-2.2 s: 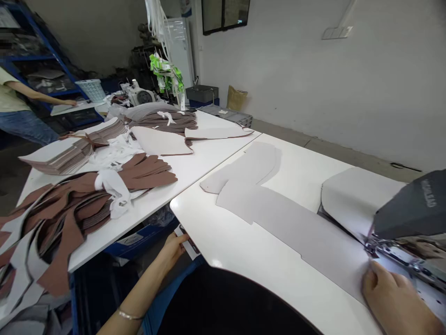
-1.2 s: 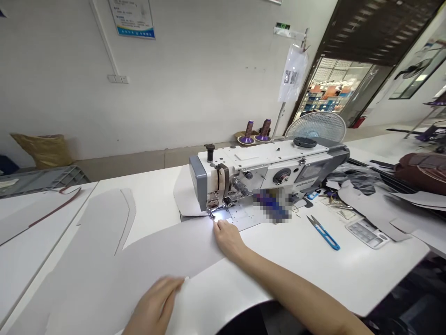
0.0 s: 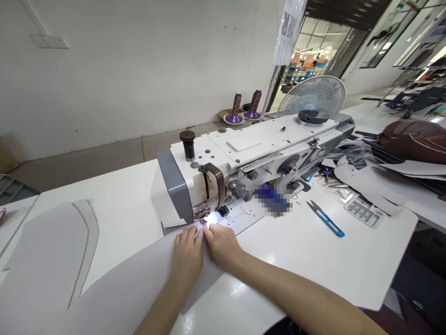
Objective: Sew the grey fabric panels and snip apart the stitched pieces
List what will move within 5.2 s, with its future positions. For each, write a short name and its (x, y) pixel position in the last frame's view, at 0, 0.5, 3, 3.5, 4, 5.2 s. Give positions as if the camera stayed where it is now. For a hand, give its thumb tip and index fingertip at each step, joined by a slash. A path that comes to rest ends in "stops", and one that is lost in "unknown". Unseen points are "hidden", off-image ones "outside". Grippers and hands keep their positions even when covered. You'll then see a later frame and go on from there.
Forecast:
grey fabric panel: (136, 284) (136, 288) hidden hidden (88, 330) (101, 271)

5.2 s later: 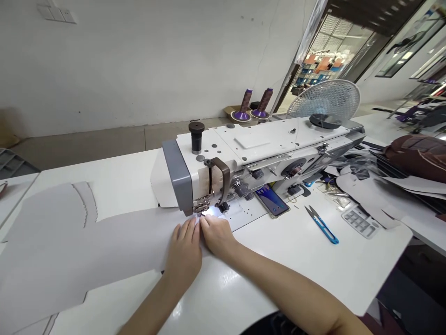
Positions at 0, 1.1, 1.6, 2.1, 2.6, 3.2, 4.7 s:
grey fabric panel: (98, 253) (113, 199) (116, 190) (119, 188) (118, 187) (116, 187) (97, 225)
left hand: (193, 241)/(200, 224) (197, 241)/(203, 229) (192, 233)/(200, 222) (189, 234)/(199, 222) (191, 231)/(197, 218) (193, 225)/(196, 219) (183, 233)/(196, 223)
right hand: (205, 226)/(204, 230) (209, 233)/(207, 236) (207, 235)/(202, 230) (207, 234)/(202, 230) (208, 231)/(202, 229) (208, 231)/(202, 229) (203, 226)/(199, 223)

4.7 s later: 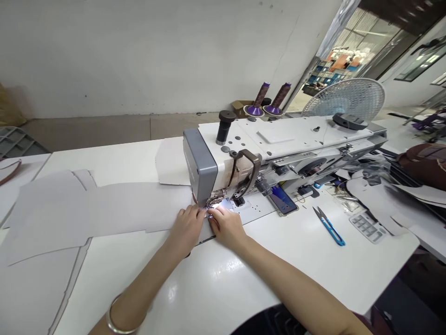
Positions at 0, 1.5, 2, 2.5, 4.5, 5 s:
grey fabric panel: (111, 208) (116, 207) (125, 208) (133, 209) (158, 198) outside
left hand: (193, 222)/(205, 214) (201, 217)/(207, 215) unknown

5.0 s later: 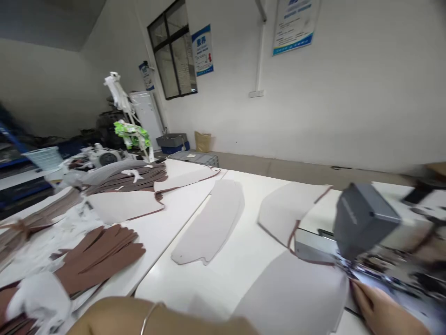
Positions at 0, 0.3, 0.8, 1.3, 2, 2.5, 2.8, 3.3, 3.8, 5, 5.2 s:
grey fabric panel: (293, 302) outside outside outside outside outside outside outside outside outside outside

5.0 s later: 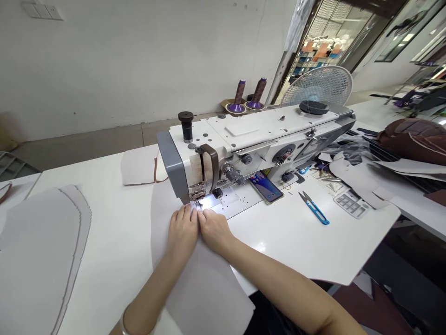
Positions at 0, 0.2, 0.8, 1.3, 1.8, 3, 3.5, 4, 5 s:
grey fabric panel: (199, 274) (199, 271) (200, 252) (171, 226) (167, 217) (164, 205) (163, 204) (162, 194) (159, 189)
right hand: (203, 220)/(200, 220) (203, 220)/(200, 220) (204, 219)/(202, 222) (209, 218)/(208, 223) (206, 216)/(208, 220) (206, 219)/(203, 221) stops

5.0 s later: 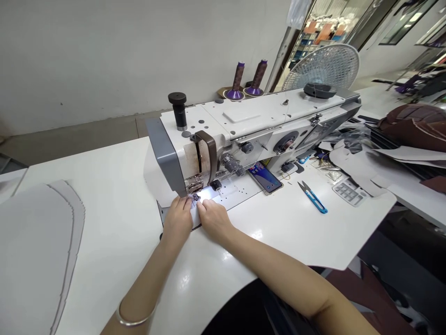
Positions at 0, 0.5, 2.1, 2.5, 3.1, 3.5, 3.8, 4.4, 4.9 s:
grey fabric panel: (155, 181) (161, 175) stops
grey fabric panel: (35, 249) (35, 249) (35, 249) outside outside hidden outside (93, 286) (115, 262)
left hand: (186, 209)/(194, 197) (190, 209)/(193, 200) (125, 248)/(129, 235) outside outside (72, 295)/(83, 306) (187, 253)/(195, 256) (186, 218)/(196, 211) (190, 216)/(203, 204)

